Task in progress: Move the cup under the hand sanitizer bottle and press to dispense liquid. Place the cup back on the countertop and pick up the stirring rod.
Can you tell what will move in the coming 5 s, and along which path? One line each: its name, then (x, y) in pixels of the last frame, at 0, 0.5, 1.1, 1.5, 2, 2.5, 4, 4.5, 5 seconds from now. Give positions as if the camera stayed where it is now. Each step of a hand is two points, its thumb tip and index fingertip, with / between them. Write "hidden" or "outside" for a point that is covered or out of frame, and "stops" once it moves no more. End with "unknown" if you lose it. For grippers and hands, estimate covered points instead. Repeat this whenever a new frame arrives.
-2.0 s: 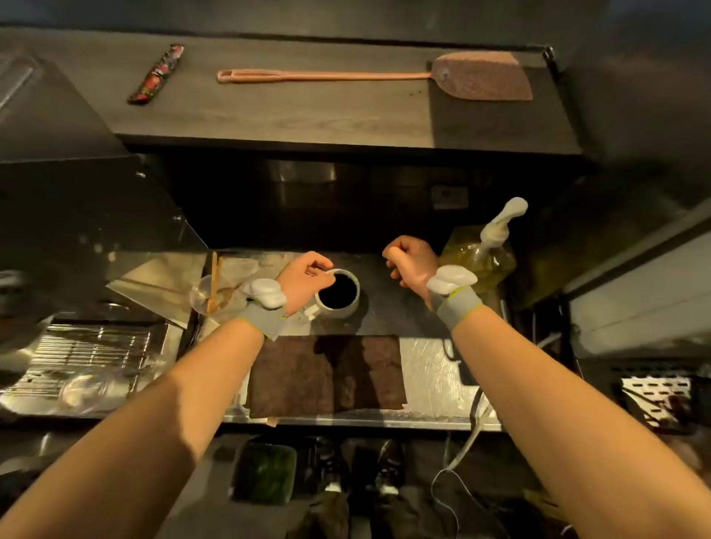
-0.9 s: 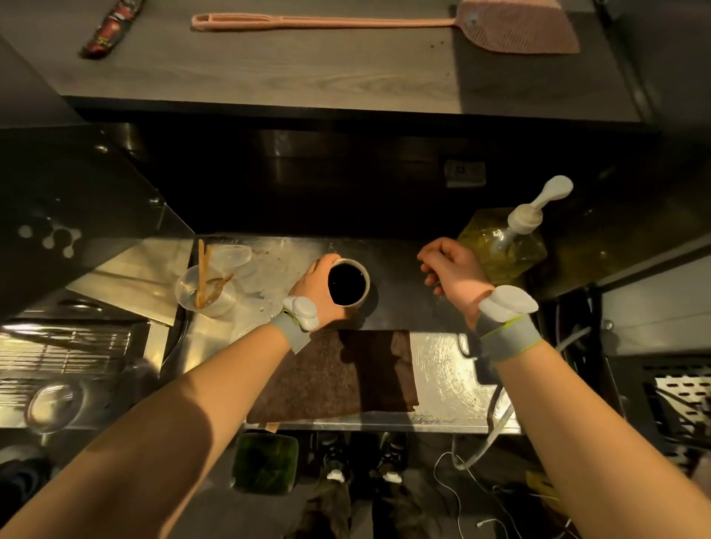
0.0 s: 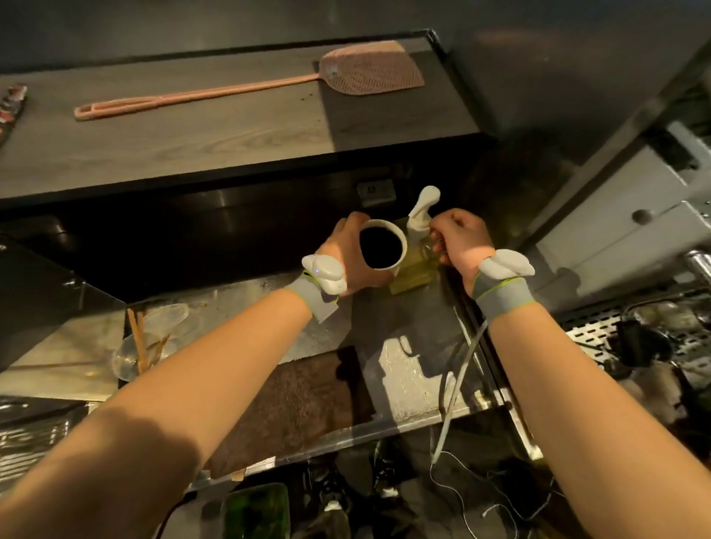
white mug of dark liquid: (381, 247) (392, 242) (396, 236) (394, 239) (338, 269) (297, 314) (296, 330) stops
left hand: (398, 273)/(373, 223) (410, 270)/(382, 220) (416, 264)/(388, 212) (414, 269)/(384, 217) (359, 296)/(325, 247) (313, 337)/(282, 296) (99, 378)/(97, 372) (93, 399)/(102, 392) (93, 399)/(105, 392)
right hand: (436, 222)/(431, 225) (424, 178)/(421, 192) (423, 185)/(419, 199) (428, 180)/(422, 203) (383, 257)/(383, 267) (332, 287)/(333, 296) (169, 300)/(175, 309) (153, 339)/(165, 329) (149, 331)/(163, 328)

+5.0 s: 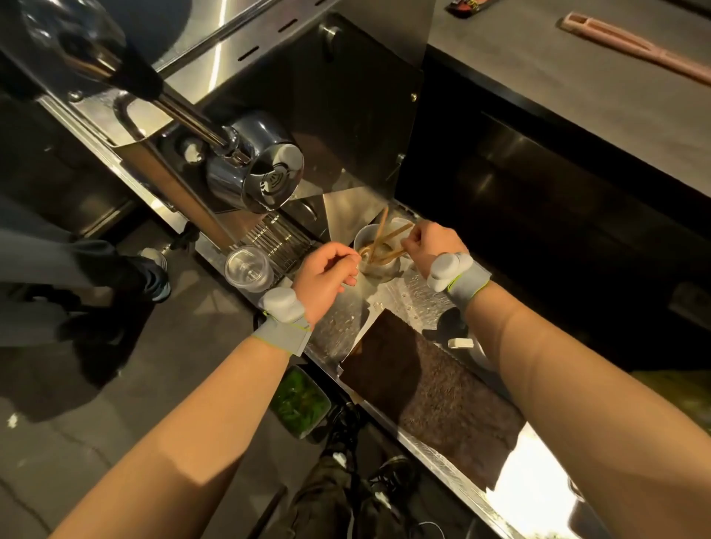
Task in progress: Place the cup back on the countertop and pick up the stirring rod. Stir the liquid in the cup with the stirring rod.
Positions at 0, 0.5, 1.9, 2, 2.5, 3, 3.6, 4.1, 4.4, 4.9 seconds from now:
thin wooden stirring rod: (391, 256) (388, 252) (520, 344) (516, 338) hidden hidden (536, 322) (539, 321) (541, 321) hidden
left hand: (353, 260)/(360, 261) (354, 262)/(359, 263) (531, 269)/(530, 276) (513, 267)/(512, 274) (499, 253)/(501, 258) (492, 247)/(495, 253) (481, 242)/(482, 247) (482, 246)/(482, 252) (482, 249)/(487, 255) (380, 278)/(390, 284)
right hand: (406, 239)/(413, 246) (404, 230)/(416, 230) (541, 335)/(545, 329) (535, 330)/(537, 320) (526, 330)/(530, 328) (532, 340)/(535, 335) (555, 315)/(569, 313) (553, 329)/(566, 324) (563, 315)/(573, 312) (459, 311)/(466, 307)

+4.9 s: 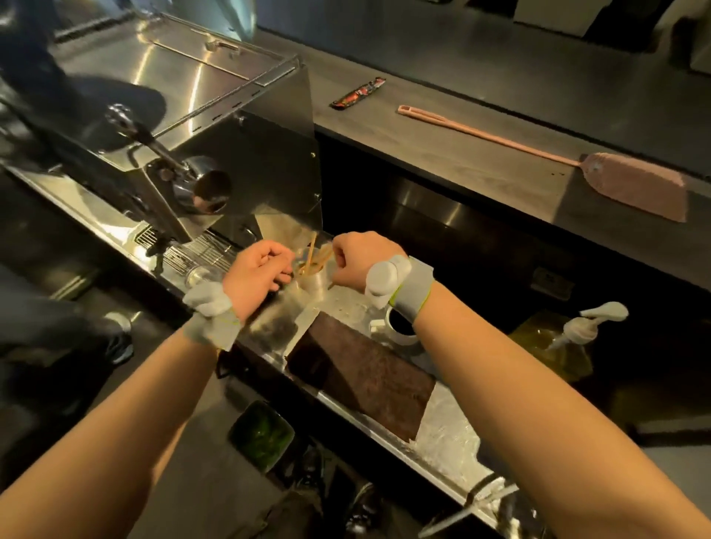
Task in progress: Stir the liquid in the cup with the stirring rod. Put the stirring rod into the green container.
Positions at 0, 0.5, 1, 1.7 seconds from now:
left hand: (288, 257)/(295, 260) (176, 327)/(182, 327) (159, 399)/(165, 397) (166, 433)/(171, 432)
right hand: (340, 271)/(344, 268) (233, 326)/(239, 320) (198, 404)/(200, 400) (199, 423)/(213, 408)

